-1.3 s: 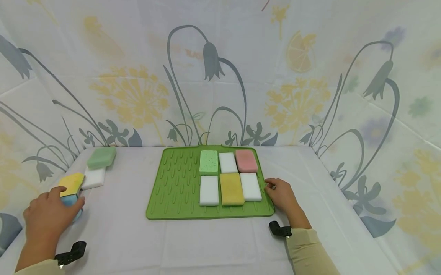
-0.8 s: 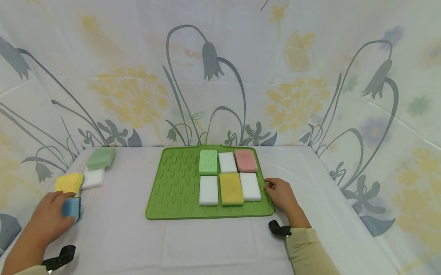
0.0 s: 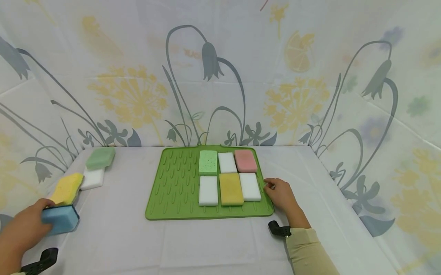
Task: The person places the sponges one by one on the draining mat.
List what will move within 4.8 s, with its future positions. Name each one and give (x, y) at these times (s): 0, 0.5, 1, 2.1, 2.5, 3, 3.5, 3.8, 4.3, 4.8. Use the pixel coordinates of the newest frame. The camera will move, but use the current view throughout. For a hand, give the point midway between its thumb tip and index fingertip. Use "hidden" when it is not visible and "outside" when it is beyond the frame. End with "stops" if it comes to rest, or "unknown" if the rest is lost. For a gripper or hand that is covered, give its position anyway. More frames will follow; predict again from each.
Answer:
blue sponge: (60, 219) (76, 211) (92, 202) (137, 179) (145, 175) (156, 169) (165, 165) (171, 162) (180, 161) (186, 161)

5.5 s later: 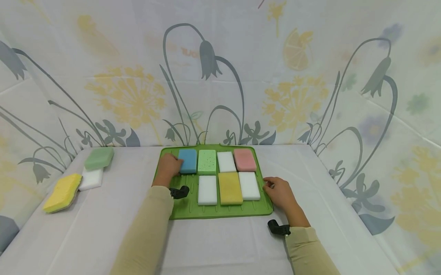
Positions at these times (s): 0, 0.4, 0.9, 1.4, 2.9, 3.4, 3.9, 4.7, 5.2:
left hand: (184, 161) (183, 160) (176, 159) (161, 159) (86, 169) (70, 178) (72, 182) (68, 185) (70, 182)

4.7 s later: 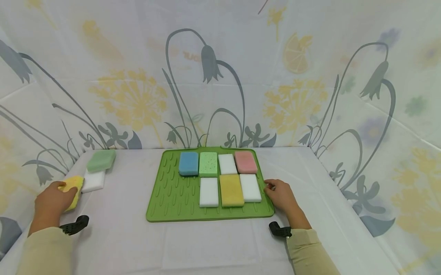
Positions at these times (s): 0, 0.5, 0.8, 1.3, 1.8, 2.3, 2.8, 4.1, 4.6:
yellow sponge with curved sides: (71, 191) (73, 190) (77, 189) (91, 187) (106, 186) (125, 185) (145, 184) (185, 189) (189, 189)
left hand: (70, 187) (73, 184) (78, 181) (91, 179) (108, 177) (129, 177) (149, 177) (187, 181) (193, 183)

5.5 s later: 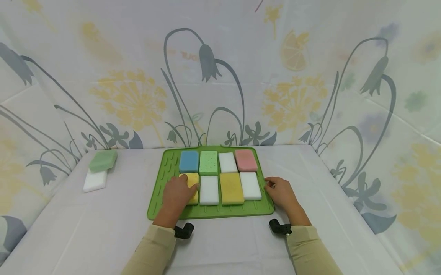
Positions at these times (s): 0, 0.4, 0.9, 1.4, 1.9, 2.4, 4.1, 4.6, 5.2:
white sponge: (95, 181) (95, 181) (95, 181) (95, 181) (95, 181) hidden (101, 174) (102, 170) (103, 166)
pale green scouring sponge: (103, 160) (103, 160) (103, 160) (103, 160) (103, 160) (103, 160) (102, 163) (108, 170) (115, 179)
left hand: (195, 183) (192, 179) (171, 176) (148, 171) (126, 171) (110, 174) (96, 173) unknown

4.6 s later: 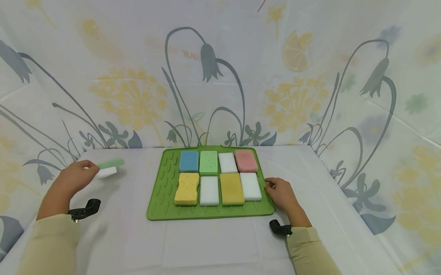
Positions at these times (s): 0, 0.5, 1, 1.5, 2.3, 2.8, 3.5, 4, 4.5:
white sponge: (102, 170) (104, 165) (114, 158) (135, 157) (158, 157) (167, 158) (172, 161) stops
pale green scouring sponge: (106, 168) (115, 178) stops

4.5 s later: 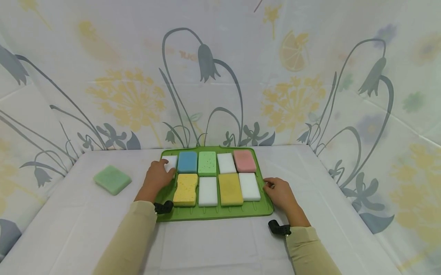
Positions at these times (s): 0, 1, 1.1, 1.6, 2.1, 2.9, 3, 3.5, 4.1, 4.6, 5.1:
pale green scouring sponge: (112, 180) (112, 180) (112, 180) (103, 176) (105, 176) (107, 178) (109, 179) (119, 183) (136, 192) (150, 195) (160, 195)
left hand: (173, 164) (137, 166) (134, 168) (129, 173) (129, 176) (131, 180) (133, 181) (142, 185) (155, 195) (163, 200) (167, 200)

